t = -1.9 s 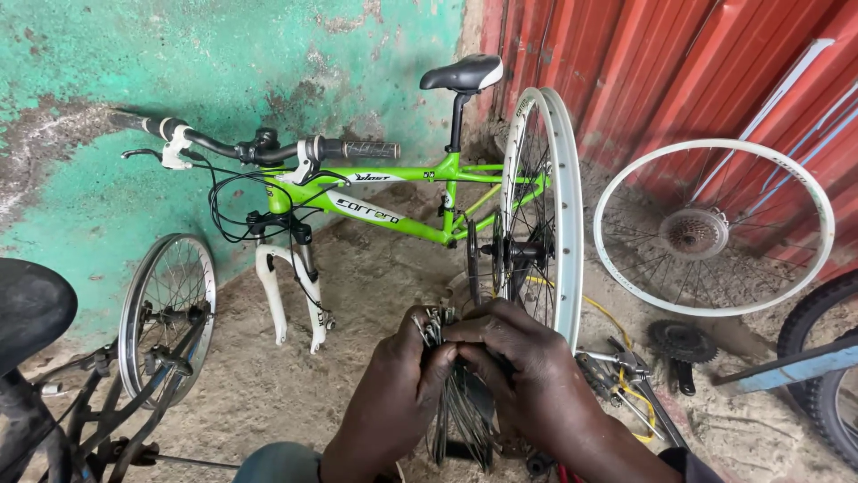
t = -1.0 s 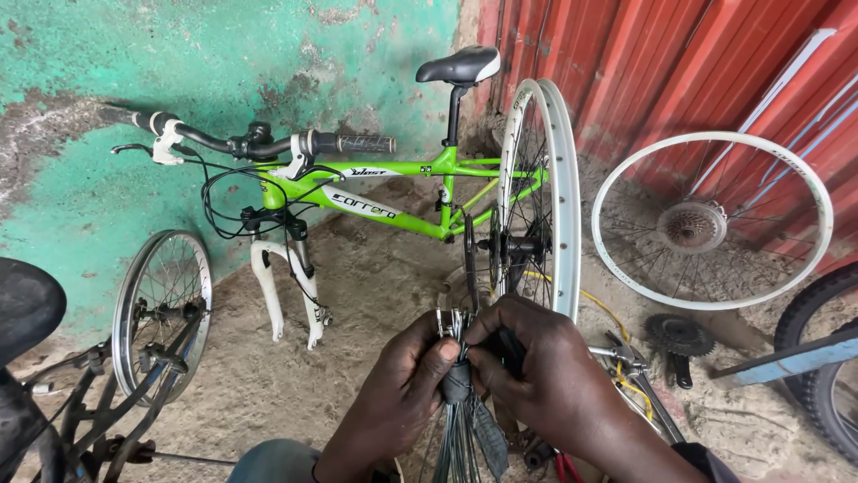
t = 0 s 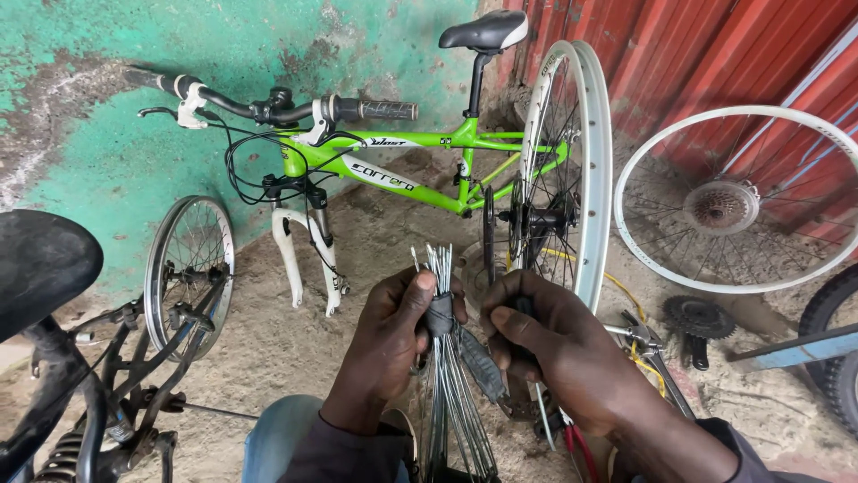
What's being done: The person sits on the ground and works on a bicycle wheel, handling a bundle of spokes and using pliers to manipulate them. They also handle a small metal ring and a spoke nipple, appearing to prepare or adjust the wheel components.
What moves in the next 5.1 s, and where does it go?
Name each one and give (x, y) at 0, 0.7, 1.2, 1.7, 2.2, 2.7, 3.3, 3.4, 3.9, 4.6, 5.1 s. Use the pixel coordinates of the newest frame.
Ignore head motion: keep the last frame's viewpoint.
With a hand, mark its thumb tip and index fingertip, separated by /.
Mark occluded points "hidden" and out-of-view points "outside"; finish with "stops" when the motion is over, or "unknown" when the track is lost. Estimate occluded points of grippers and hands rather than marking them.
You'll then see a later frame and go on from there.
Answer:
black hub with tied bundle of spokes: (445, 362) (456, 370) (459, 382) (435, 358) (401, 333) (406, 350) (350, 323) (353, 332) (371, 338) (370, 324) (369, 306)
single silver spoke: hidden hidden hidden hidden hidden hidden (501, 323) (521, 282) (484, 328) (446, 295) (418, 280)
left hand: (427, 276)/(457, 289) (439, 281)/(462, 300) (447, 279)/(457, 298) (432, 277)/(417, 301) (386, 264)/(381, 287) (379, 251)/(402, 303) (264, 232)/(307, 255) (273, 233)/(313, 256) (290, 232)/(335, 259) (287, 236)/(325, 252) (279, 244)/(301, 236)
right hand: (498, 319)/(488, 311) (490, 315)/(460, 292) (492, 304)/(465, 295) (469, 330)/(459, 318) (426, 356)/(432, 351) (423, 339)/(434, 359) (490, 323)/(488, 344) (496, 310)/(495, 338) (474, 322)/(482, 344) (445, 357)/(444, 363) (439, 383)/(452, 394)

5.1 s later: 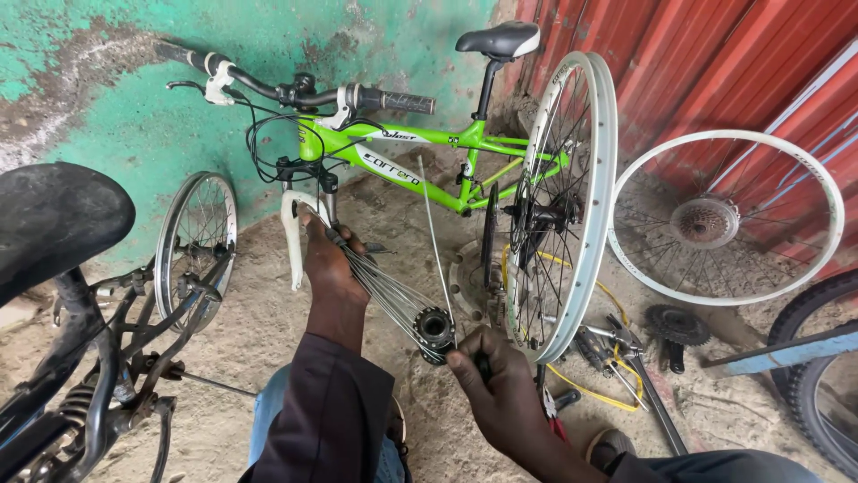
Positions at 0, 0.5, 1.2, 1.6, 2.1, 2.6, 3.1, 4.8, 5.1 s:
black hub with tied bundle of spokes: (382, 287) (313, 271) (459, 340) (457, 319) (520, 247) outside (765, 468) stops
single silver spoke: (438, 262) (448, 332) (509, 273) (520, 273) (789, 305) outside hidden outside outside
left hand: (302, 219)/(323, 214) (223, 259)/(237, 250) (494, 291)/(469, 316) (536, 312)/(496, 301) unknown
right hand: (452, 358)/(463, 370) (471, 392)/(476, 408) (513, 339)/(499, 329) (497, 366)/(496, 359) (605, 349)/(577, 311) outside (799, 461)/(796, 459) outside outside

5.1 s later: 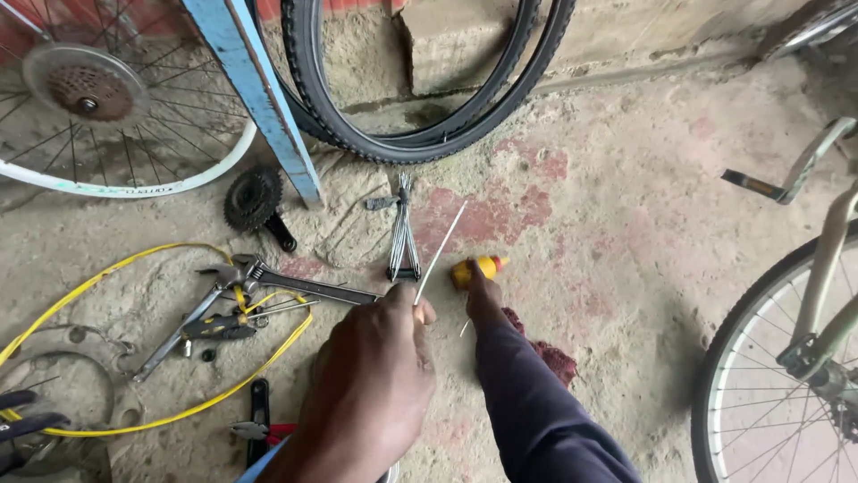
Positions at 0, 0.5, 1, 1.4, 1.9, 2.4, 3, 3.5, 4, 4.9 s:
single silver spoke: (424, 282) (390, 271) (320, 292) hidden hidden hidden hidden hidden hidden hidden
small metal ring spoke wrench: hidden hidden (329, 346) outside hidden hidden hidden hidden hidden hidden
maroon rag: (543, 354) (543, 354) (501, 355) (496, 389) hidden hidden hidden hidden hidden hidden
left hand: (411, 331)/(418, 325) (385, 335)/(384, 306) (311, 324)/(328, 328) unknown
right hand: (475, 261)/(472, 276) (468, 286)/(507, 275) (526, 382)/(536, 375) (475, 355)/(483, 329) unknown

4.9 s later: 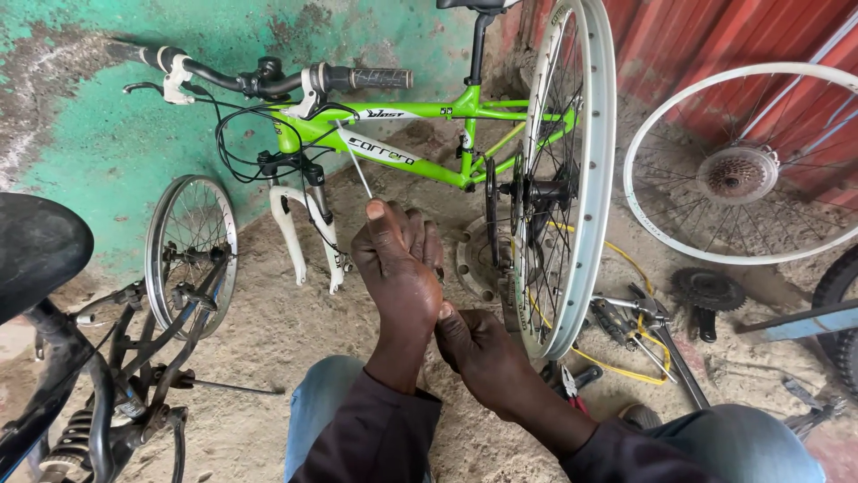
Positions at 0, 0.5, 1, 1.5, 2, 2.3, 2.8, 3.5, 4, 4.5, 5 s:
single silver spoke: (382, 221) (401, 246) (380, 293) (372, 281) (383, 288) (369, 286) (374, 252) (377, 237) (386, 249) (450, 284) (492, 283)
small metal ring spoke wrench: (438, 274) (428, 269) (379, 263) (374, 262) (379, 264) (362, 256) (409, 283) (433, 282) (433, 298) (433, 313) (434, 328)
black-handled screwdriver: hidden (469, 360) hidden hidden hidden (475, 372) hidden hidden hidden hidden (545, 326)
left hand: (375, 212)/(397, 253) (363, 195)/(395, 235) (307, 197)/(334, 223) (270, 210)/(323, 245) (278, 215)/(319, 255) (269, 197)/(310, 232) (331, 219)/(376, 250) (365, 217)/(392, 254) (367, 221)/(394, 262) (410, 221)/(441, 259) (443, 238)/(444, 281)
right hand: (443, 309)/(459, 363) (465, 287)/(456, 351) (429, 346)/(434, 388) (441, 328)/(484, 372) (427, 348)/(455, 390) (476, 300)/(433, 344) (441, 338)/(454, 347) (442, 336)/(448, 349) (443, 332)/(449, 351) (459, 316)/(461, 330) (504, 304)/(503, 316)

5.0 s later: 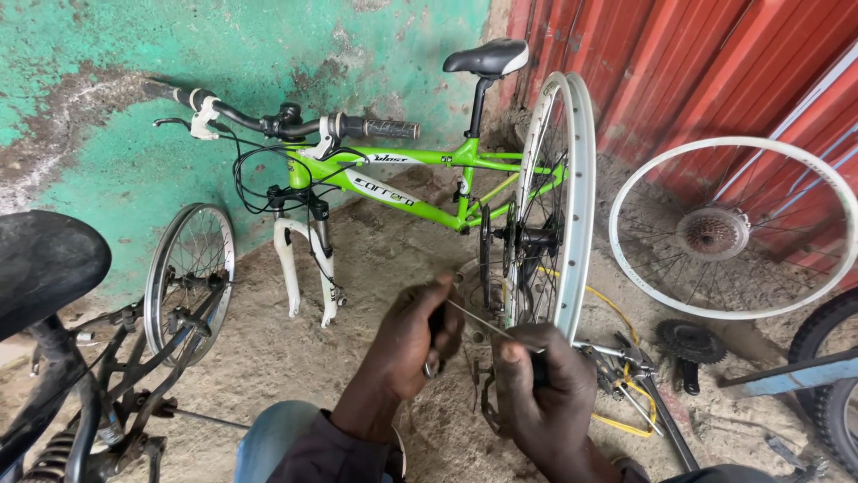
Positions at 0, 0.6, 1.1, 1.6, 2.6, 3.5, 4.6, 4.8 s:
single silver spoke: (489, 326) (776, 340) (592, 336) (488, 333) (472, 351) (484, 337) (478, 345) (478, 346)
small metal ring spoke wrench: (432, 366) (395, 353) (427, 286) (453, 293) (442, 308) (473, 294) (452, 312) (452, 317)
black-handled screwdriver: (538, 369) (706, 351) hidden hidden hidden hidden hidden hidden
left hand: (445, 281)/(444, 322) (381, 340)/(386, 307) (405, 277)/(408, 259) (435, 284)/(449, 271) (428, 309)/(416, 297) (461, 299)/(484, 261) (427, 298)/(449, 306) (432, 311)/(461, 292)
right hand: (501, 346)/(499, 357) (810, 328)/(695, 352) (525, 329)/(513, 384) (492, 328)/(477, 365) (467, 352)/(454, 363) (482, 327)/(473, 328) (476, 344)/(464, 355) (474, 343)/(458, 354)

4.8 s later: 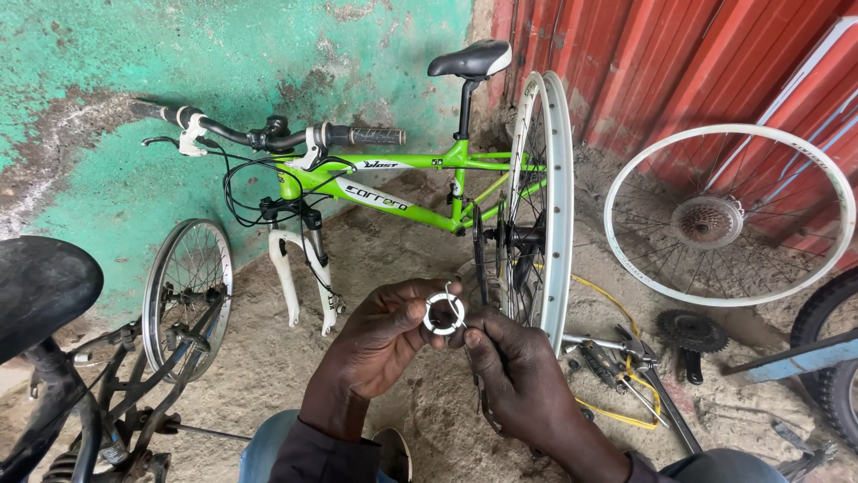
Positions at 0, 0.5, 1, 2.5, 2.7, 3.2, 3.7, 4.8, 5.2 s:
single silver spoke: (472, 342) (477, 342) (466, 346) (478, 395) (509, 432) (505, 472) (523, 471) (574, 408) (585, 406)
small metal ring spoke wrench: (444, 314) (440, 306) (430, 294) (421, 369) (420, 356) (449, 358) (450, 355) (467, 394) (475, 384)
black-handled screwdriver: hidden hidden hidden hidden hidden (511, 481) (531, 467) hidden hidden
left hand: (423, 309)/(452, 289) (426, 314)/(454, 276) (427, 316)/(433, 260) (424, 362)/(443, 363) (428, 352)/(440, 350) (457, 343)/(465, 356) (455, 340)/(460, 364) (467, 369)/(464, 387) (467, 367)/(485, 384)
right hand: (467, 339)/(452, 351) (467, 339)/(458, 353) (464, 347)/(455, 355) (473, 394)/(461, 393) (498, 379)/(468, 393) (496, 395)/(478, 406) (524, 385)/(510, 401) (509, 409)/(519, 410) (514, 405)/(525, 405)

